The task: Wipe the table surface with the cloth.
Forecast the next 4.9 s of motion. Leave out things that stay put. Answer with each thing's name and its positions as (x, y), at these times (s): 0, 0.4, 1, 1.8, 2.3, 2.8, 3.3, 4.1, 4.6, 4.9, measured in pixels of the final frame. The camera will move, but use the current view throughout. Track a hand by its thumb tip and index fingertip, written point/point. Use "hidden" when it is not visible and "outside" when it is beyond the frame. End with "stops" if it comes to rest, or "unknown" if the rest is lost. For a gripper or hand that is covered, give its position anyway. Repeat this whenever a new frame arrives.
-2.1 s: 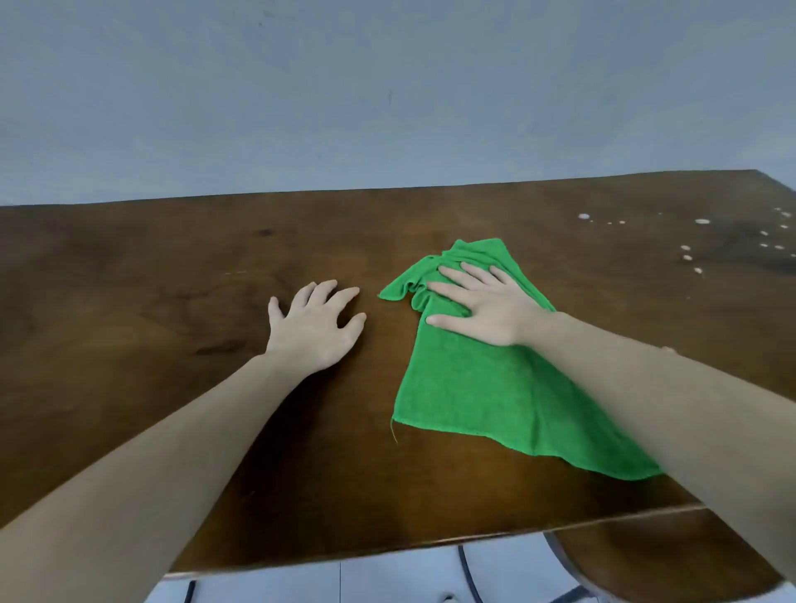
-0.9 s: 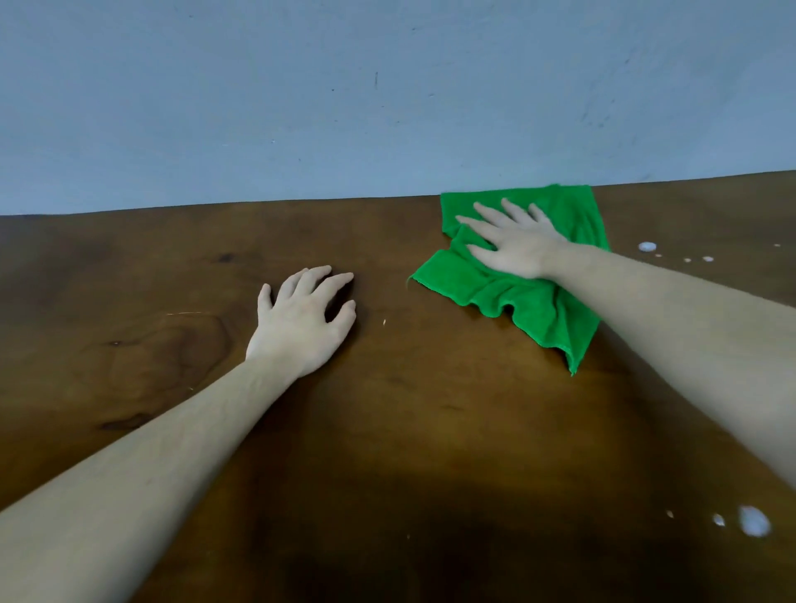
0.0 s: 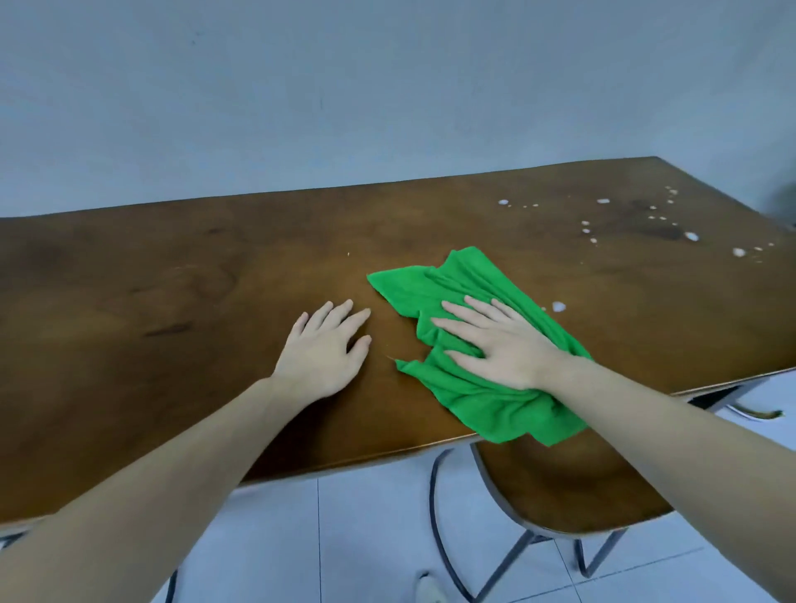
green cloth: (483, 348) (482, 372) (552, 389) (574, 313) (563, 266) (506, 241) (476, 222) (535, 226) (584, 265) (588, 278)
left hand: (368, 332)/(367, 305) (368, 379)/(372, 344) (404, 361)/(399, 332) (466, 285)/(452, 267) (454, 242)/(443, 228) (429, 224)/(416, 211) (430, 224)/(418, 210) (430, 226)/(418, 213) (453, 247)/(444, 232) (491, 282)/(482, 262)
right hand: (447, 352)/(432, 316) (416, 408)/(407, 357) (508, 377)/(493, 332) (511, 303)/(477, 282) (504, 226)/(495, 211) (453, 207)/(443, 195) (419, 204)/(407, 192) (497, 215)/(494, 201) (562, 238)/(555, 223) (546, 273)/(530, 253)

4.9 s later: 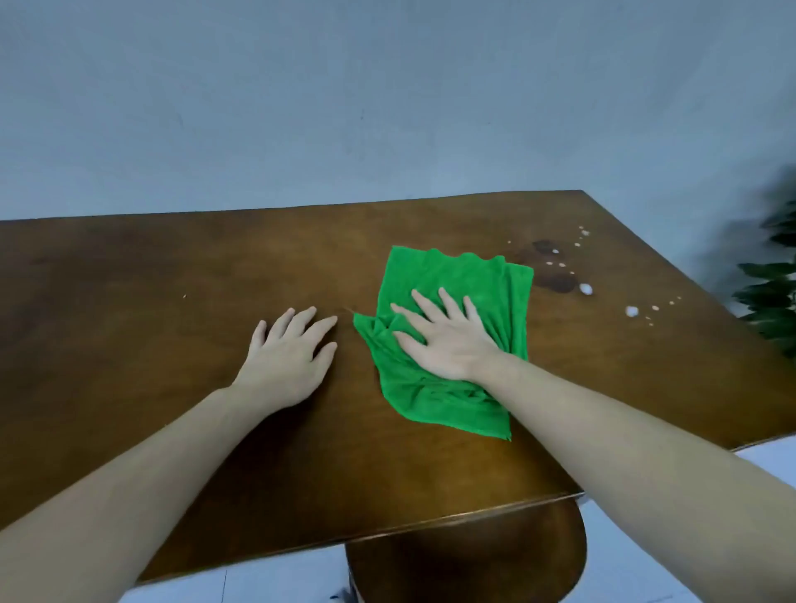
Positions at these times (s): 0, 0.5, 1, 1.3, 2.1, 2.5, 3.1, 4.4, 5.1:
green cloth: (450, 338) (569, 438) (670, 421) (608, 424) (509, 266) (496, 239) (563, 229) (607, 265) (594, 246)
left hand: (332, 341)/(334, 313) (453, 400)/(435, 367) (496, 403)/(483, 368) (499, 376)/(491, 347) (474, 247)/(450, 229) (480, 244)/(461, 233) (485, 244)/(464, 235) (569, 242)/(556, 234) (568, 242)/(555, 234)
right hand: (396, 332)/(395, 303) (550, 434)/(520, 383) (580, 405)/(571, 361) (515, 403)/(500, 358) (454, 236)/(436, 223) (464, 215)/(444, 205) (534, 237)/(521, 221) (572, 233)/(555, 219) (587, 234)/(580, 218)

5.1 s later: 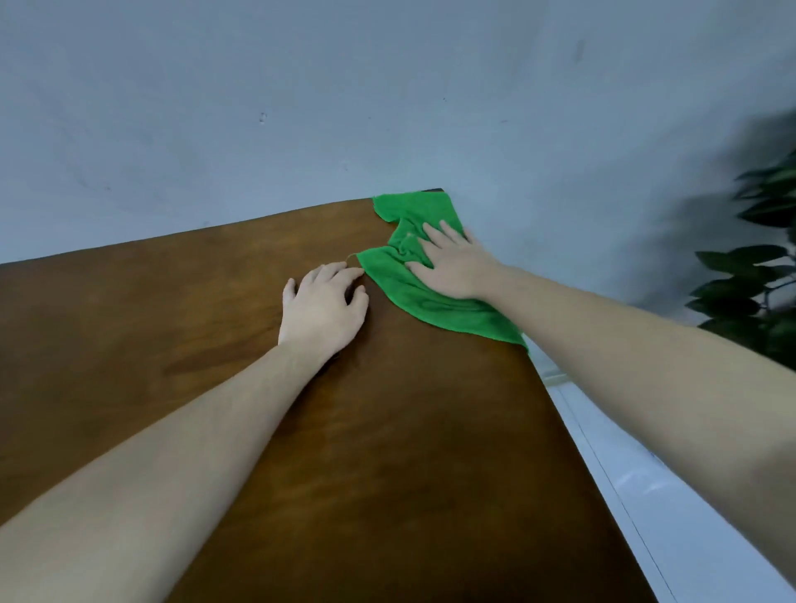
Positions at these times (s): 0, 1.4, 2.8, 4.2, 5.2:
green cloth: (429, 274) (530, 518) (450, 265) outside outside
left hand: (360, 283)/(360, 268) (409, 375)/(413, 349) (383, 281)/(387, 262) (423, 510)/(450, 459) outside
right hand: (407, 262)/(417, 234) (459, 414)/(489, 348) (434, 236)/(456, 209) (623, 546)/(607, 522) outside

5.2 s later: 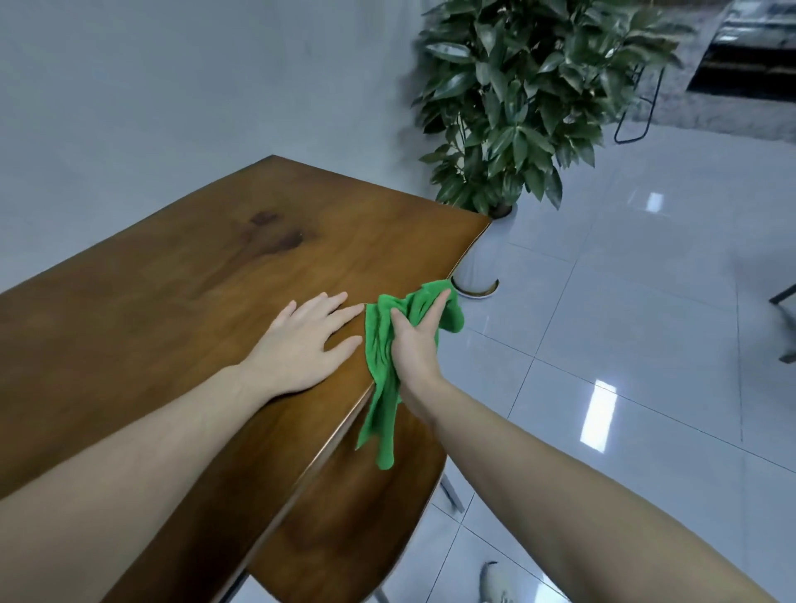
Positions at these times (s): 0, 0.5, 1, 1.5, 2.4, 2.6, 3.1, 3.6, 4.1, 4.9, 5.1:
green cloth: (391, 348) (435, 278) (440, 280) (336, 424) (340, 399) (303, 458) (351, 384) (325, 431) outside outside outside
left hand: (358, 335)/(362, 303) (355, 334)/(360, 305) (354, 337)/(361, 306) (329, 332)/(343, 322) (211, 506)/(251, 442) (209, 505)/(252, 443) (211, 504)/(254, 439) (213, 504)/(251, 444) outside/(142, 560) outside outside
right hand: (392, 306)/(445, 284) (432, 248)/(481, 232) (441, 250)/(482, 242) (335, 384)/(400, 359) (336, 375)/(370, 340) (295, 424)/(332, 383) (320, 343)/(390, 318) (314, 391)/(366, 358) outside/(184, 566) outside outside

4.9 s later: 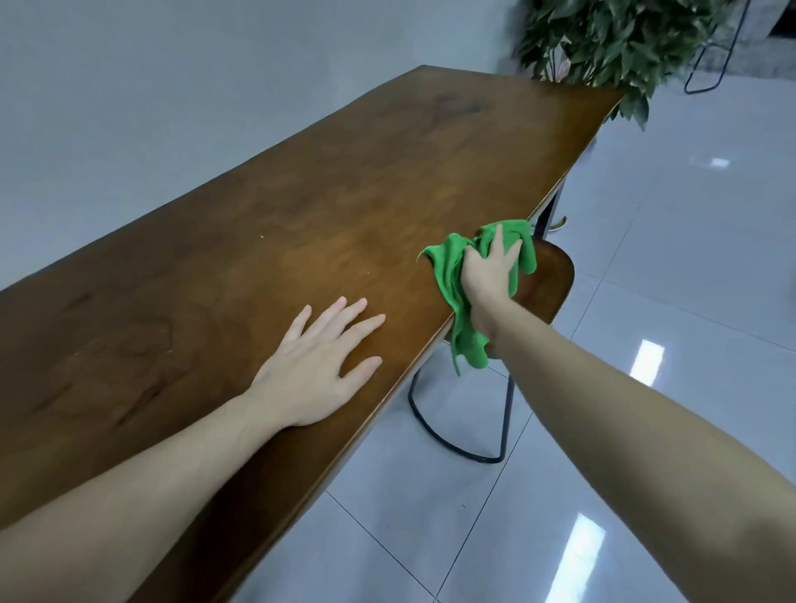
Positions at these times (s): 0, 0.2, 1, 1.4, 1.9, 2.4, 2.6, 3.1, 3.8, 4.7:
green cloth: (468, 276) (429, 325) (444, 299) (404, 354) (216, 580) (280, 503) (296, 487) outside outside outside
left hand: (375, 355)/(381, 314) (374, 355)/(380, 314) (284, 435)/(309, 373) (272, 447)/(299, 383) (212, 486)/(250, 440) outside/(121, 577) outside outside outside unknown
right hand: (474, 250)/(502, 225) (436, 295)/(465, 264) (431, 263)/(474, 244) (403, 316)/(443, 289) (211, 535)/(274, 477) (263, 462)/(332, 416) (278, 458)/(341, 415) outside outside unknown

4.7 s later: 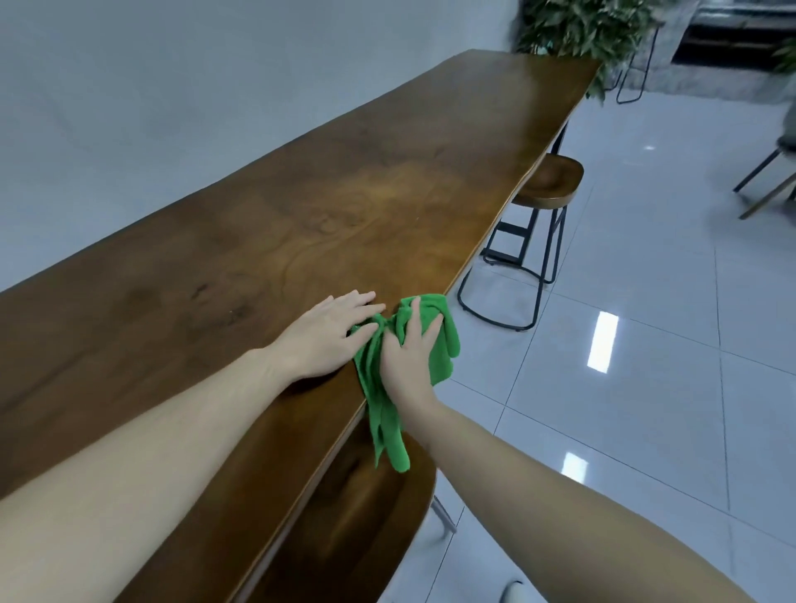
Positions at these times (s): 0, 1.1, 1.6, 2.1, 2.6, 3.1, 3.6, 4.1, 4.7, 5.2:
green cloth: (392, 363) (329, 441) (361, 392) (320, 454) outside (229, 587) outside outside outside outside
left hand: (375, 323)/(384, 302) (235, 490)/(260, 431) (236, 486)/(257, 431) (194, 540)/(224, 475) outside outside outside outside outside outside
right hand: (390, 329)/(417, 292) (327, 397)/(368, 355) (359, 352)/(396, 317) (318, 415)/(356, 372) outside/(208, 577) (225, 550)/(283, 480) outside outside outside outside

